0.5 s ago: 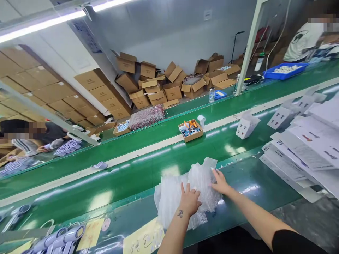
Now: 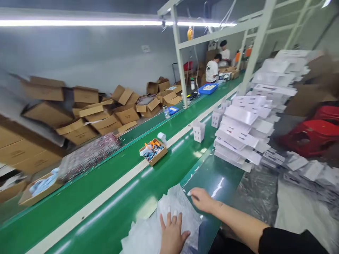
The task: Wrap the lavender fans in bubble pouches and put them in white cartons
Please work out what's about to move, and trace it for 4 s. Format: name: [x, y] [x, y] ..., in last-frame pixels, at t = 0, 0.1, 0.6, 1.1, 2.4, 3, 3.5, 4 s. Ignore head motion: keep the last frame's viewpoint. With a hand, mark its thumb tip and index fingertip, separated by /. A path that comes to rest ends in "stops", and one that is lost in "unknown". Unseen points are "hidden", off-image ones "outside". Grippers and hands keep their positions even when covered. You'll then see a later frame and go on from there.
white printed fan carton: [238, 133] [238, 133] [241, 138] [182, 212] hidden hidden hidden hidden
left hand: [189, 230]/[184, 213] [188, 227]/[182, 212] [193, 227]/[186, 213] [191, 244]/[185, 230] unknown
right hand: [195, 197]/[190, 195] [227, 165]/[231, 163] [247, 145]/[252, 144] [194, 197]/[200, 200] unknown

